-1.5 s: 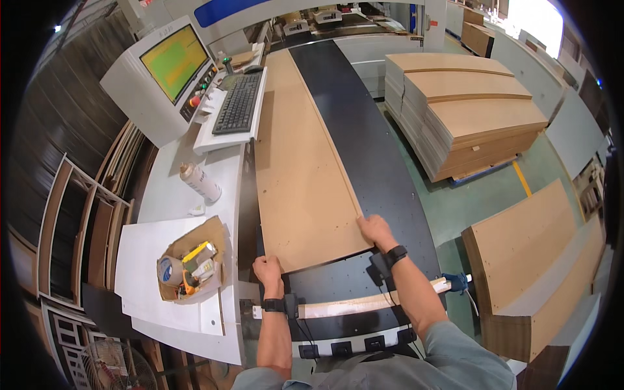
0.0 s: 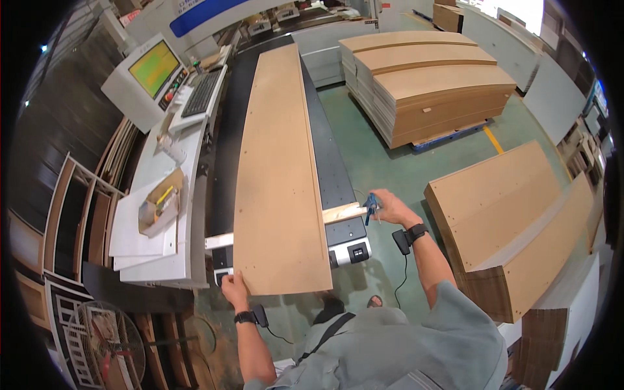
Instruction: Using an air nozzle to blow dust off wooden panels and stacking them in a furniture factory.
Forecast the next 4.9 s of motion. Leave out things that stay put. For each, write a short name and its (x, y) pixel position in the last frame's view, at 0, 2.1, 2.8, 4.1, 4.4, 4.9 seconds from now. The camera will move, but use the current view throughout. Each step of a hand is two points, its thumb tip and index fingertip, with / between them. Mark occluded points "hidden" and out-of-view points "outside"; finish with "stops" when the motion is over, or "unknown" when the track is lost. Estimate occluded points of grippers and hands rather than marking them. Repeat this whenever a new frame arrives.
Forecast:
long drilled wooden panel: (278, 161) (286, 178) (283, 184) stops
blue air blow gun: (371, 205) (330, 288) (265, 285) (363, 286) (355, 230) (338, 157)
left hand: (237, 272)/(234, 278) (246, 276)/(251, 275) (302, 351)/(306, 356) (295, 342)/(296, 345) (295, 324)/(297, 326) (368, 361)/(365, 363)
right hand: (373, 211)/(374, 192) (330, 297)/(336, 290) (274, 285)/(280, 279) (366, 293)/(371, 287) (365, 233)/(369, 229) (351, 154)/(352, 153)

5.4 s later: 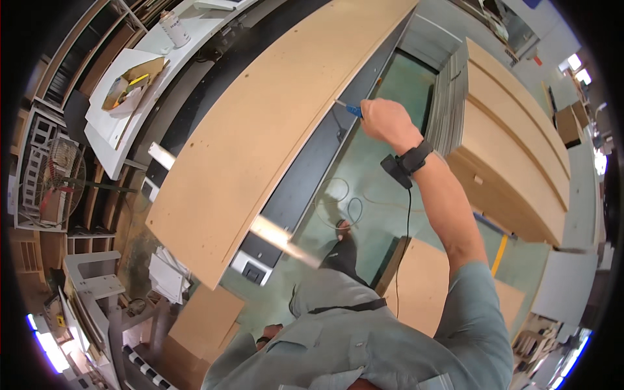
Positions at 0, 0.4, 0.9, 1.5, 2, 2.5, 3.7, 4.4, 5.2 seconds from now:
blue air blow gun: (355, 110) (382, 64) (386, 69) (411, 33) (423, 19) (431, 5) outside outside (347, 0)
left hand: (282, 325)/(281, 327) (323, 296)/(320, 298) (357, 262)/(353, 265) (361, 214)/(357, 219) (364, 187)/(359, 192) (382, 161)/(376, 166) (418, 153)/(412, 158) (430, 153)/(426, 159) (445, 147)/(444, 151)
right hand: (371, 116)/(371, 116) (399, 66)/(399, 68) (403, 64)/(403, 60) (421, 28)/(423, 29) (430, 15)/(432, 17) (436, 4)/(437, 6) outside outside outside

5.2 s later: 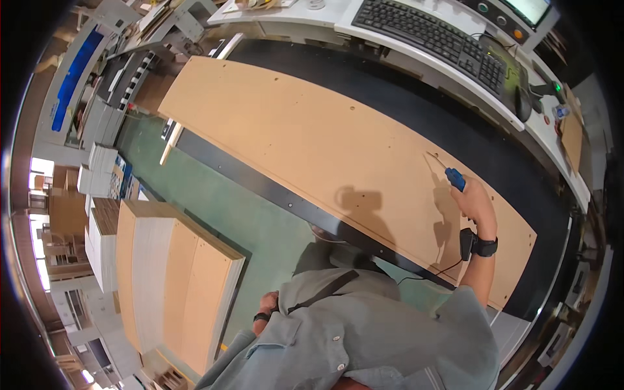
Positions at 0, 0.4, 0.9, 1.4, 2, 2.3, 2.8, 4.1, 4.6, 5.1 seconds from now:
long drilled wooden panel: (336, 156) (336, 156) (336, 156) (336, 156) (336, 156) (336, 156) (328, 108) (185, 106) (150, 172) (159, 199)
blue air blow gun: (454, 177) (376, 128) (308, 92) (263, 75) (159, 105) (174, 143) (102, 117) stops
left hand: (280, 296)/(280, 294) (260, 265)/(262, 263) (237, 235)/(242, 236) (238, 247)/(241, 249) (201, 231)/(205, 233) (200, 196)/(208, 196) (244, 162)/(255, 159) (141, 197)/(145, 192) (120, 240)/(120, 235) (122, 249)/(122, 246)
right hand: (453, 188)/(459, 187) (369, 138)/(380, 140) (304, 102)/(315, 105) (260, 83)/(270, 85) (157, 111)/(159, 111) (174, 146)/(171, 138) (322, 90)/(331, 79) (133, 162)/(148, 146) (124, 153)/(137, 145) (113, 153)/(120, 147)

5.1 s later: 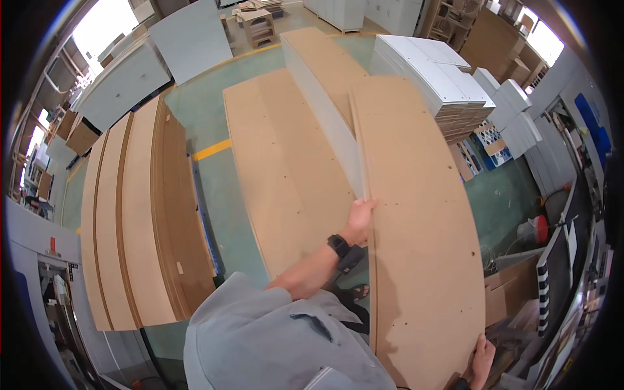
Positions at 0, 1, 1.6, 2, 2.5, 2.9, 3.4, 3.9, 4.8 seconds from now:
long drilled wooden panel: (419, 229) (407, 161) (393, 159) (394, 156) (385, 136) (370, 119) (365, 111) (378, 135) (389, 154)
left hand: (374, 197)/(381, 198) (394, 200)/(399, 203) (382, 197)/(369, 205) (369, 193)/(364, 195) (355, 149)/(347, 149) (341, 125)/(335, 125) (339, 115)/(335, 117) (377, 174)/(368, 174) (390, 240)/(390, 242)
right hand: (482, 334)/(474, 347) (470, 210)/(469, 223) (462, 228)/(466, 226) (468, 296)/(456, 301) (455, 261)/(443, 263) (446, 230)/(434, 240) (440, 216)/(432, 238) (457, 200)/(457, 202) (457, 229)/(453, 227)

